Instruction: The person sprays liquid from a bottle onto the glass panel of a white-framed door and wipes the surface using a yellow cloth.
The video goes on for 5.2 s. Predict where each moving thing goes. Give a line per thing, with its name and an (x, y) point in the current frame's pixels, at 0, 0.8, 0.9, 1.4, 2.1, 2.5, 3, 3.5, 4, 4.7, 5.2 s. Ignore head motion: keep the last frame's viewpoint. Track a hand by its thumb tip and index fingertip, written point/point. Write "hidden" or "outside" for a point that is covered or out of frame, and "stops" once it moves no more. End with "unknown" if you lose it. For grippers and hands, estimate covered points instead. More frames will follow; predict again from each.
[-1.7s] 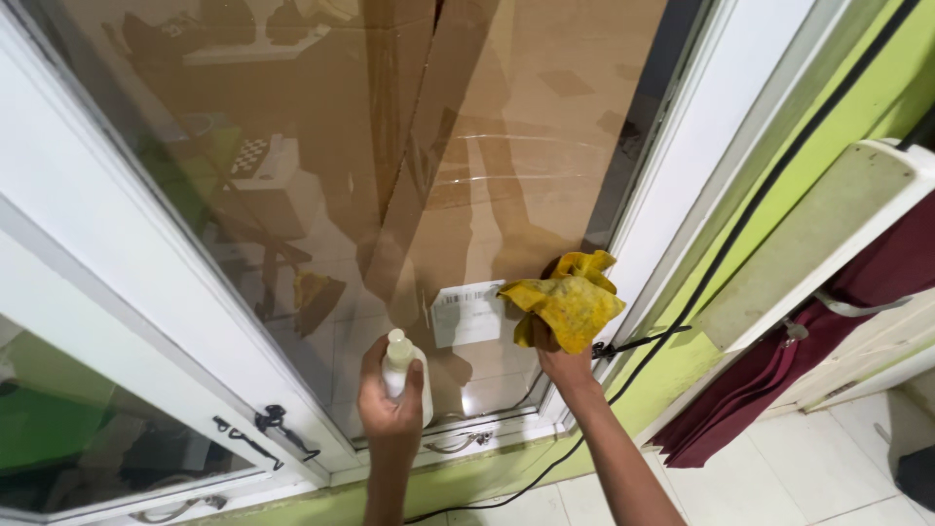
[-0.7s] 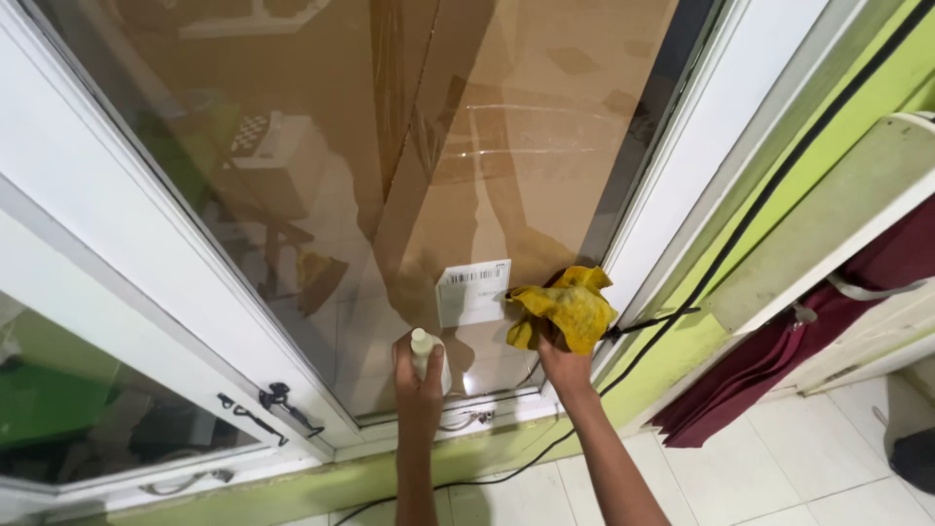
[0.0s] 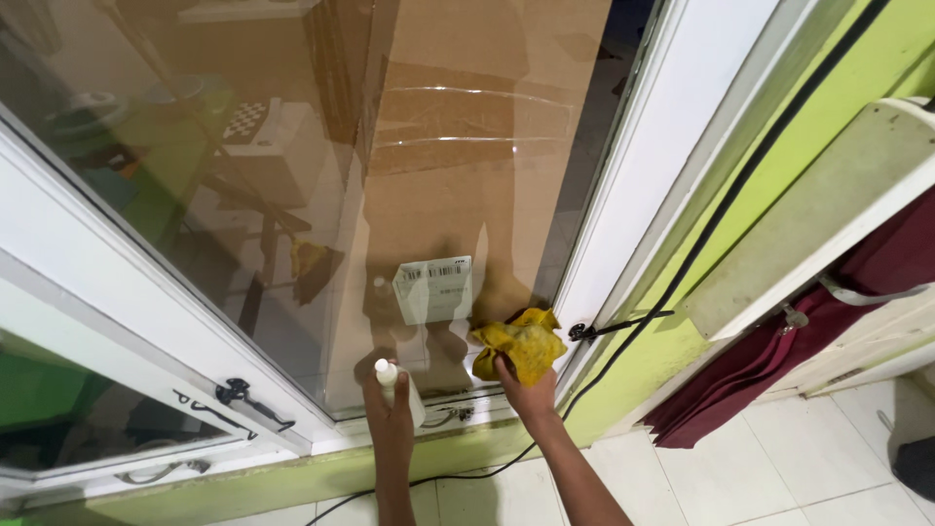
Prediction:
white spray bottle: (397, 392) (390, 389) (389, 386) (391, 391) (402, 379) (376, 349) (325, 369) (316, 350) (288, 338) (303, 328) (379, 331)
yellow cloth: (517, 345) (537, 324) (539, 328) (532, 362) (547, 288) (547, 250) (460, 243) (522, 224) (498, 212) (463, 210) (563, 211)
left hand: (402, 375)/(395, 363) (398, 374)/(387, 364) (397, 372)/(386, 360) (400, 378)/(391, 368) (408, 359)/(393, 342) (400, 332)/(348, 303) (333, 350)/(278, 311) (342, 324)/(280, 273) (319, 309)/(264, 259) (344, 312)/(269, 244) (415, 303)/(351, 245)
right hand: (499, 358)/(509, 349) (523, 343)/(524, 325) (517, 343)/(524, 327) (517, 366)/(531, 356) (523, 314)/(524, 296) (521, 269)/(532, 240) (428, 273)/(447, 237) (482, 245)/(528, 192) (451, 218)/(514, 178) (424, 252)/(444, 184) (517, 230)/(566, 170)

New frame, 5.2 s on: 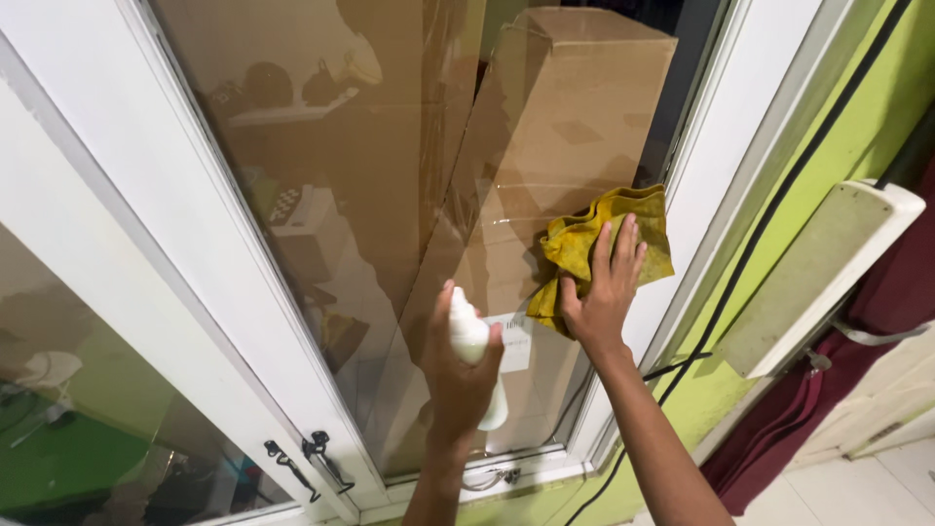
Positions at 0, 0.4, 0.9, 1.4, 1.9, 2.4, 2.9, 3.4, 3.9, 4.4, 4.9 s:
white spray bottle: (473, 351) (490, 231) (492, 228) (512, 226) (526, 220) (506, 247) (397, 309) (395, 302) stops
yellow cloth: (603, 253) (608, 251) (604, 245) (603, 237) (609, 240) (612, 237) (609, 235) (610, 234) (605, 241) (545, 232) (602, 213)
left hand: (499, 328)/(451, 282) (508, 218)/(479, 148) (510, 217)/(483, 141) (527, 214)/(513, 146) (544, 197)/(530, 131) (540, 239)/(466, 164) (419, 282)/(369, 262) (428, 290)/(397, 264) (414, 287)/(393, 266) stops
right hand: (563, 271)/(605, 221) (569, 276)/(607, 222) (564, 275)/(606, 219) (563, 268)/(603, 212) (567, 265)/(608, 210) (567, 264)/(615, 207) (555, 258)/(613, 200) (560, 264)/(613, 203) (563, 256)/(618, 200) (504, 249)/(561, 190) (563, 234)/(603, 173)

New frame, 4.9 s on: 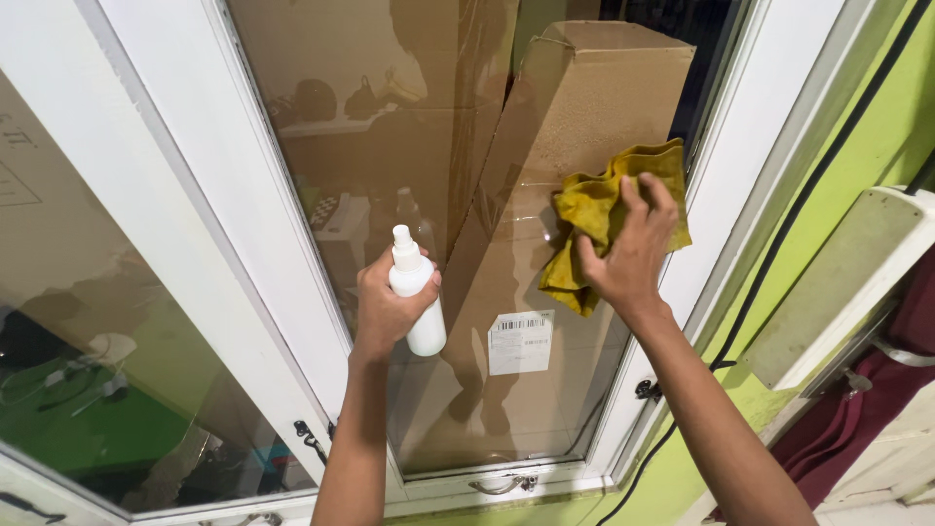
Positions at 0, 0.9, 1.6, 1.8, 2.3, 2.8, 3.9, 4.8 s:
white spray bottle: (415, 289) (419, 291) (418, 294) (421, 291) (426, 292) (425, 292) (429, 265) (430, 265)
yellow cloth: (617, 219) (631, 204) (607, 201) (639, 176) (558, 245) (600, 221) (637, 207) (631, 222)
left hand: (437, 275)/(424, 257) (442, 278)/(427, 260) (445, 277)/(424, 267) (448, 275)/(424, 264) (451, 274)/(427, 266) (450, 275)/(426, 267) (455, 241)/(434, 229) (456, 244)/(434, 237)
right hand: (579, 238)/(618, 182) (592, 206)/(659, 156) (561, 225)/(596, 156) (597, 200)/(648, 130) (523, 259)/(572, 204) (563, 236)/(615, 177) (586, 230)/(639, 159) (585, 240)/(635, 175)

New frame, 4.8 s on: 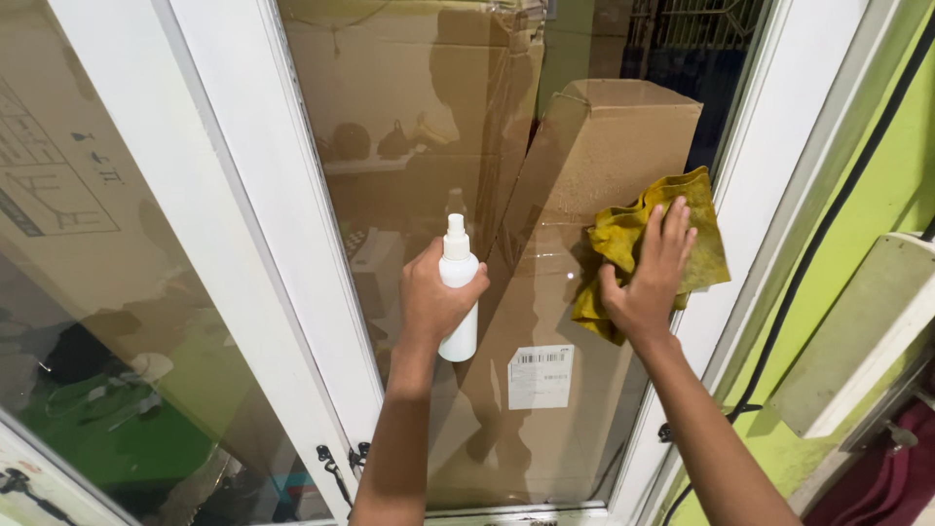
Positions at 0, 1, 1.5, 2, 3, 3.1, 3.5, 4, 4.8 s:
yellow cloth: (653, 250) (674, 175) (656, 235) (660, 226) (653, 239) (661, 218) (669, 188) (661, 225) (609, 238)
right hand: (607, 267)/(656, 204) (632, 188)/(691, 121) (612, 249)/(666, 188) (619, 241)/(670, 177) (610, 256)/(663, 187) (615, 238)/(667, 165) (617, 209)/(677, 130) (615, 243)/(668, 171) (569, 269)/(592, 191)

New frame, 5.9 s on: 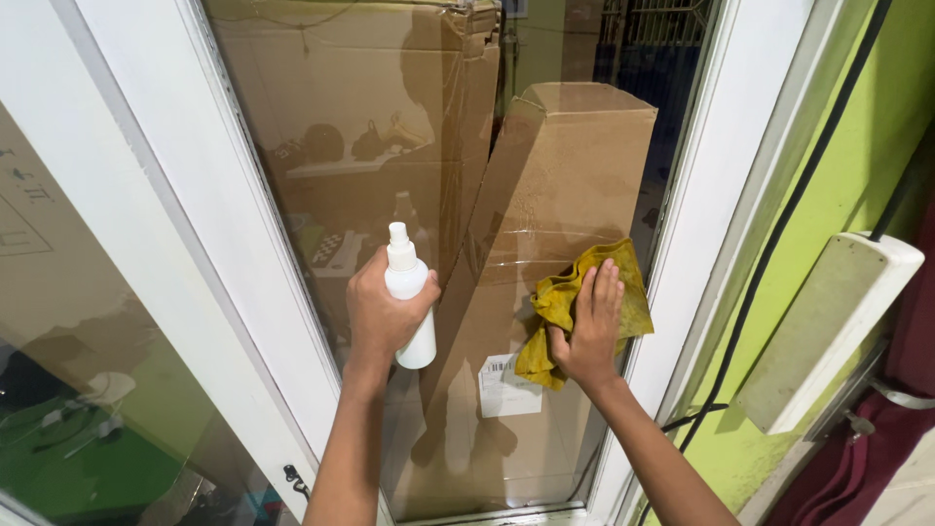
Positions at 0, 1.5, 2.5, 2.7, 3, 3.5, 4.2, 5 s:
white spray bottle: (409, 294) (410, 294) (394, 289) (395, 290) (394, 291) (382, 289) (386, 290) (378, 291)
yellow cloth: (586, 308) (524, 268) (617, 231) (589, 242) (518, 272) (607, 241) (505, 273) (567, 240)
left hand: (433, 275)/(410, 268) (437, 277)/(412, 269) (419, 267)/(397, 259) (419, 270)/(399, 258) (419, 271)/(395, 264) (409, 273)/(389, 262) (414, 272)/(388, 263) (405, 274)/(380, 263)
right hand: (556, 319)/(594, 268) (487, 285)/(523, 220) (579, 241)/(640, 175) (555, 252)/(611, 187) (485, 289)/(518, 220) (586, 250)/(633, 186) (475, 291)/(501, 222) (532, 234)/(590, 174)

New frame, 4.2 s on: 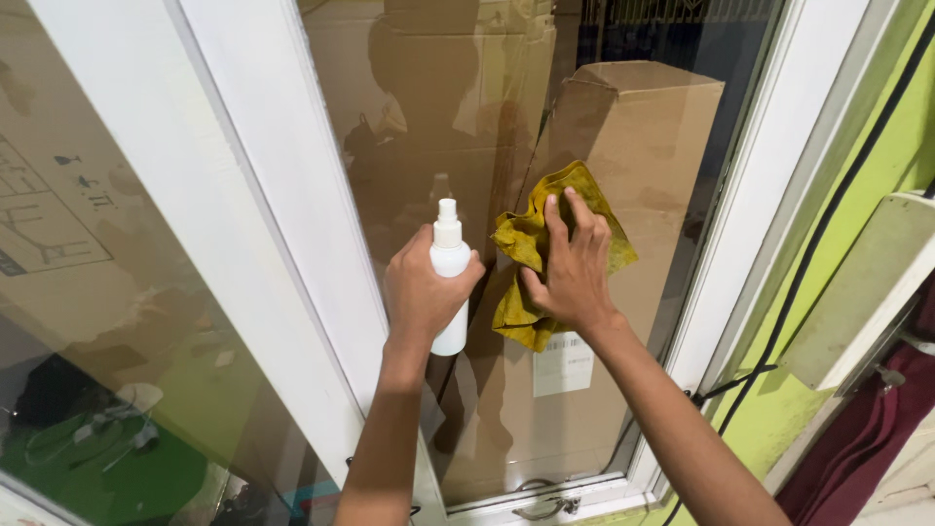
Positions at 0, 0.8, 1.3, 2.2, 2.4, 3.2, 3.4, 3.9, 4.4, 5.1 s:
yellow cloth: (558, 251) (626, 213) (591, 227) (578, 220) (606, 214) (608, 222) (575, 240) (655, 202) (611, 220) (668, 201)
right hand: (525, 271)/(555, 200) (584, 210)/(653, 144) (551, 240)/(594, 163) (535, 240)/(577, 156) (566, 225)/(617, 150) (555, 233)/(628, 159) (528, 265)/(570, 184) (617, 209)/(684, 136) (564, 234)/(621, 157) (634, 206)/(701, 135)

